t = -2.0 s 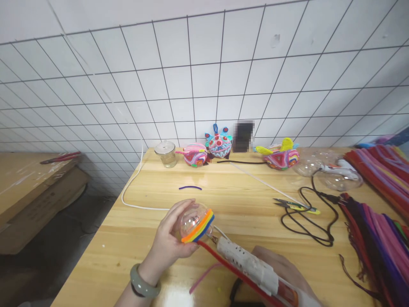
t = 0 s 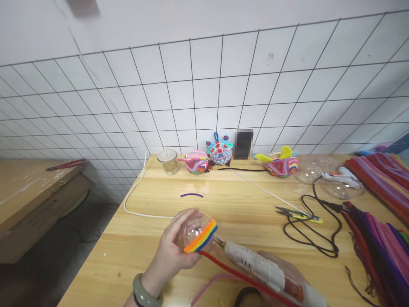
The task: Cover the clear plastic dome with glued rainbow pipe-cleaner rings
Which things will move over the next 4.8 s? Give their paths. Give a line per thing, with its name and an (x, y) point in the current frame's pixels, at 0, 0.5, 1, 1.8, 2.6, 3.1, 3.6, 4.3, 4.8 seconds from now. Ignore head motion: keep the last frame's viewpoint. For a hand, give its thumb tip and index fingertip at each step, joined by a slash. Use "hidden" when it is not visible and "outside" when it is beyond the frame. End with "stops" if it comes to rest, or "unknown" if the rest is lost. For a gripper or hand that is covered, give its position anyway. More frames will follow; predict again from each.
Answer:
clear plastic dome with rainbow rings: (200, 234) (199, 235) (196, 236) (200, 238) (202, 241) (201, 242) (200, 242) (207, 241) (209, 241)
white hot glue gun: (270, 247) (277, 230) (262, 228) (264, 226) stops
red pipe cleaner: (247, 278) (266, 257) (264, 254) (284, 264) (294, 251) (295, 240) (294, 229) (260, 208) (260, 207)
left hand: (204, 251)/(196, 212) (203, 254)/(194, 212) (204, 259)/(192, 212) (209, 264)/(197, 213) (206, 269)/(198, 215) (205, 271)/(199, 216) (203, 269)/(200, 216) (204, 237)/(205, 217) (206, 233)/(210, 222)

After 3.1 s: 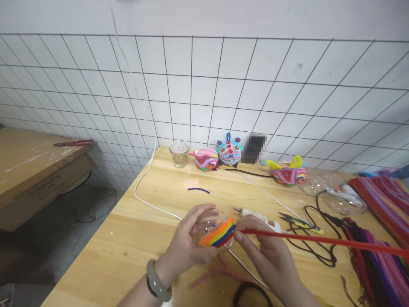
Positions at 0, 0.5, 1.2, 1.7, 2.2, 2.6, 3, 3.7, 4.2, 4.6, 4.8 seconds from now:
clear plastic dome with rainbow rings: (217, 231) (215, 231) (219, 232) (221, 233) (224, 231) (225, 231) (224, 228) (222, 228) (222, 228) (224, 228) (225, 228)
red pipe cleaner: (313, 239) (313, 229) (276, 208) (274, 208) (274, 206) (275, 206) (273, 207) (259, 204) (256, 203) (254, 206) (258, 201)
left hand: (221, 256)/(214, 207) (219, 255)/(214, 208) (218, 227)/(216, 210) (218, 224)/(221, 215) (213, 220)/(221, 212) (220, 234)/(218, 209) (221, 239)/(216, 205) (221, 246)/(209, 198) (219, 250)/(206, 198) (221, 249)/(209, 199) (222, 249)/(215, 203)
right hand: (234, 230)/(233, 235) (233, 229)/(234, 236) (229, 219)/(232, 225) (227, 217)/(232, 222) (231, 214)/(234, 220) (235, 213)/(237, 220) (237, 214)/(238, 219) (239, 216)/(230, 209) (239, 218)/(226, 206) (239, 217)/(227, 204) (240, 220)/(228, 203)

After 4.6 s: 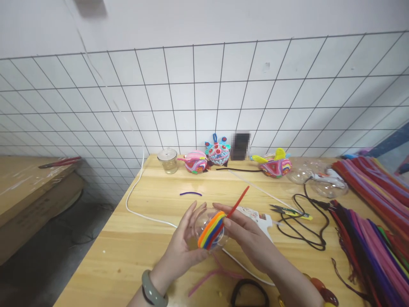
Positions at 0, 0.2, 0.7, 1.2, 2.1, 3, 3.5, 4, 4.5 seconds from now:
clear plastic dome with rainbow rings: (212, 229) (213, 229) (213, 231) (207, 232) (205, 230) (199, 223) (198, 221) (208, 233) (203, 228)
red pipe cleaner: (237, 204) (240, 198) (241, 196) (239, 197) (241, 194) (282, 256) (248, 271) (231, 179) (187, 176)
left hand: (210, 252)/(196, 203) (213, 251)/(203, 206) (205, 254)/(200, 204) (210, 247)/(206, 209) (210, 244)/(202, 205) (204, 235)/(191, 198) (201, 234)/(188, 200) (201, 232)/(200, 208) (191, 223)/(193, 204)
right hand: (223, 217)/(213, 205) (224, 220)/(215, 204) (219, 224)/(214, 203) (213, 239)/(208, 212) (211, 232)/(204, 215) (220, 239)/(211, 241) (215, 247)/(204, 253) (227, 225)/(219, 207) (263, 234)/(271, 240)

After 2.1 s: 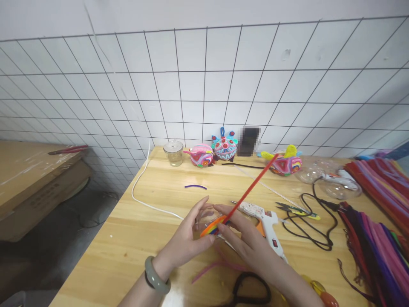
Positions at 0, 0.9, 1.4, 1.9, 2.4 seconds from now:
clear plastic dome with rainbow rings: (211, 223) (204, 216) (204, 213) (214, 226) (209, 220)
red pipe cleaner: (249, 189) (294, 253) (258, 266) (241, 174) (194, 168)
left hand: (216, 236)/(209, 198) (210, 227)/(197, 191) (207, 226)/(195, 192) (208, 224)/(206, 201) (197, 215)/(199, 196)
right hand: (218, 225)/(210, 208) (226, 232)/(219, 233) (223, 240)/(213, 244) (234, 219)/(227, 201) (267, 230)/(275, 237)

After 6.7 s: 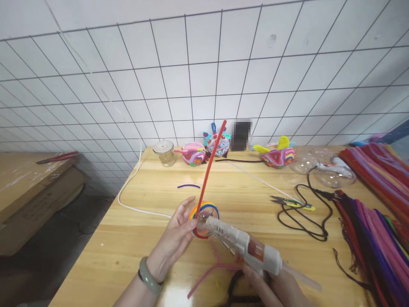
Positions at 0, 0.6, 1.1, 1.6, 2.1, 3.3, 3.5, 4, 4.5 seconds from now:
clear plastic dome with rainbow rings: (204, 220) (204, 220) (204, 220) (204, 219) (203, 218) (201, 216) (199, 214) (194, 215) (199, 222)
white hot glue gun: hidden (251, 245) (252, 244) (253, 241) (253, 240) (263, 232) (267, 217) (261, 220) (247, 212)
red pipe cleaner: (210, 165) (210, 164) (211, 164) (209, 164) (209, 164) (200, 163) (194, 162) (215, 162) (269, 235)
left hand: (200, 219)/(195, 198) (199, 219)/(194, 199) (200, 219)/(194, 199) (199, 219)/(194, 198) (199, 218)/(194, 197) (196, 217)/(192, 197) (193, 214)/(189, 196) (195, 220)/(186, 195) (207, 235)/(197, 203)

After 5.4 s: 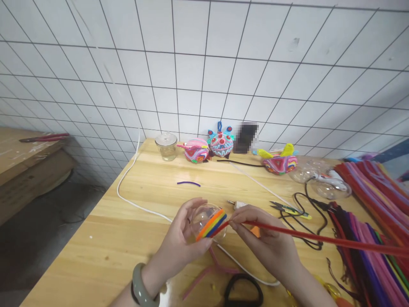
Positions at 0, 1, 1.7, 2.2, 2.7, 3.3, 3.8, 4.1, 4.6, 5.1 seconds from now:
red pipe cleaner: (307, 236) (311, 230) (304, 225) (278, 211) (261, 204) (260, 204) (259, 202) (255, 204) (252, 205) (266, 223)
left hand: (213, 241)/(204, 203) (212, 240)/(204, 203) (211, 239)/(202, 202) (210, 237)/(201, 201) (207, 233)/(201, 197) (209, 236)/(201, 199) (208, 237)/(202, 199) (209, 236)/(207, 203) (213, 236)/(212, 205) (210, 230)/(206, 201)
right hand: (233, 220)/(233, 226) (231, 219)/(231, 223) (228, 219)/(229, 223) (223, 218)/(226, 220) (226, 216)/(217, 206) (218, 226)/(212, 205) (218, 227)/(212, 206) (216, 233)/(209, 207) (214, 232)/(207, 213) (218, 226)/(215, 228)

